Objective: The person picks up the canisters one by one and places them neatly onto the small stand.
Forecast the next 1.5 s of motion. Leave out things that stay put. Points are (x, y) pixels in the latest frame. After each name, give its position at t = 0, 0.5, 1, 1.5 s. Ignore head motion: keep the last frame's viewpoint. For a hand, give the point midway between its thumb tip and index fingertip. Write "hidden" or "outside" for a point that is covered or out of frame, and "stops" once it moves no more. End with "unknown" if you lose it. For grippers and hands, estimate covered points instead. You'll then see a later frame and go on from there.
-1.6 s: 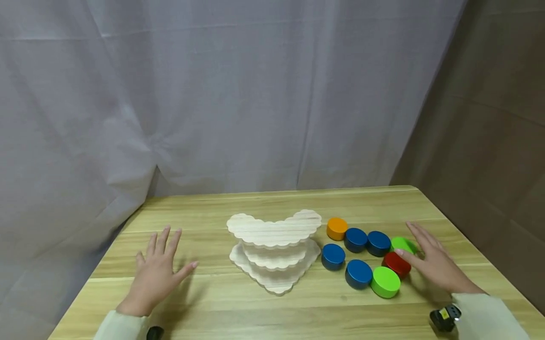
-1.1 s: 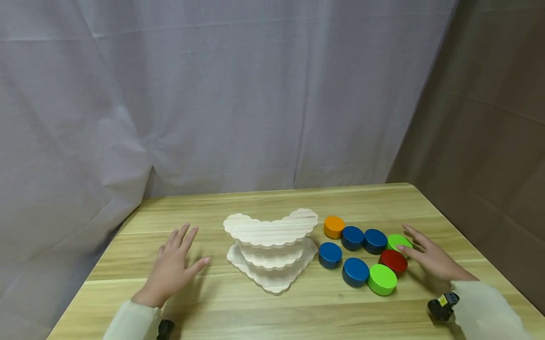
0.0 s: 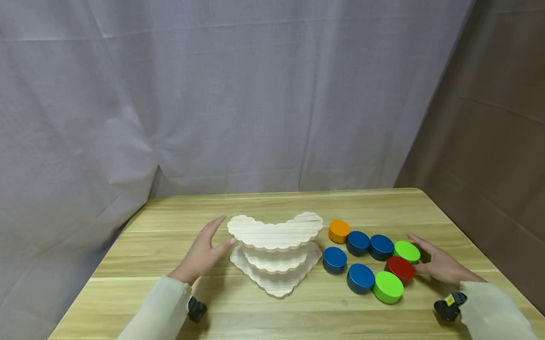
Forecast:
green round canister: (406, 252) (406, 252) (414, 248) (412, 237)
right hand: (415, 250) (413, 251) (421, 247) (419, 234)

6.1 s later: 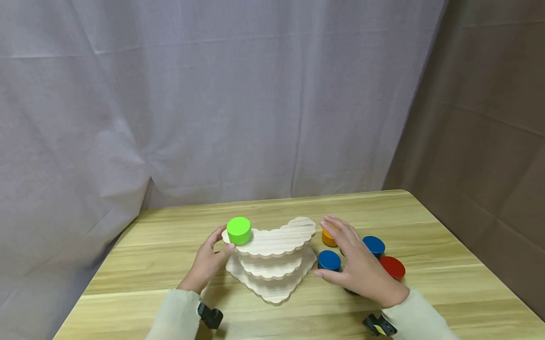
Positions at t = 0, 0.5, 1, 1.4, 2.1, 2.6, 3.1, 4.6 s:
red round canister: (393, 269) (393, 269) (393, 269) (393, 269) (392, 268) (393, 268) (398, 264) (344, 225)
right hand: (326, 246) (366, 241) (389, 244) (399, 253) (399, 267) (398, 269) (401, 262) (349, 223)

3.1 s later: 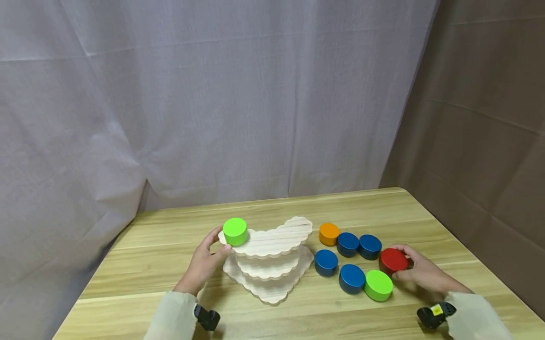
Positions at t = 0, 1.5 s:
red round canister: (393, 263) (339, 225)
right hand: (398, 260) (346, 222)

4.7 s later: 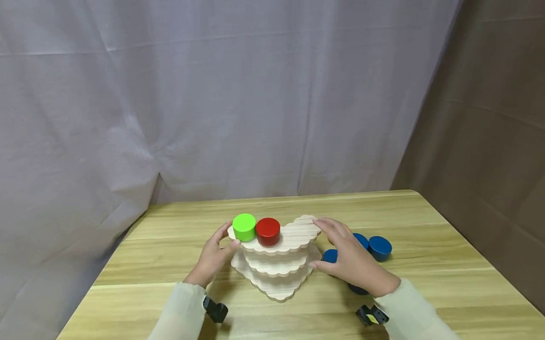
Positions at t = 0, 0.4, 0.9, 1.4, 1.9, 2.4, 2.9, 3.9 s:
green round canister: hidden (386, 290) (386, 290) (386, 290) (387, 288) (388, 286) (392, 262) (336, 231)
right hand: (321, 240) (357, 251) (377, 265) (389, 272) (389, 280) (390, 283) (393, 260) (341, 229)

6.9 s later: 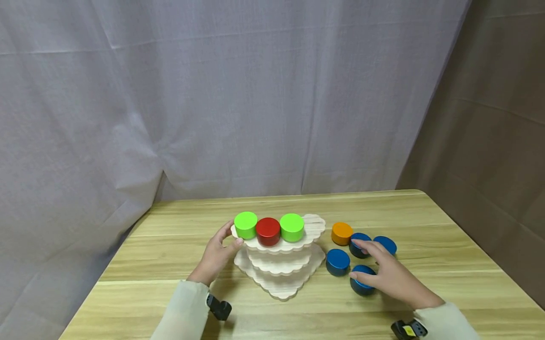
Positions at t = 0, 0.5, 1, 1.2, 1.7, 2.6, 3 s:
blue round canister: (363, 280) (363, 280) (364, 279) (364, 279) (363, 275) (351, 234) (339, 226)
right hand: (358, 254) (368, 269) (366, 275) (366, 276) (365, 271) (352, 230) (342, 222)

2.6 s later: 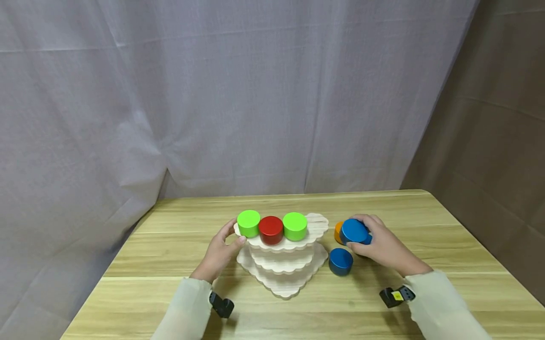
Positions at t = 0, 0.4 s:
blue round canister: (354, 233) (343, 225)
right hand: (356, 229) (345, 222)

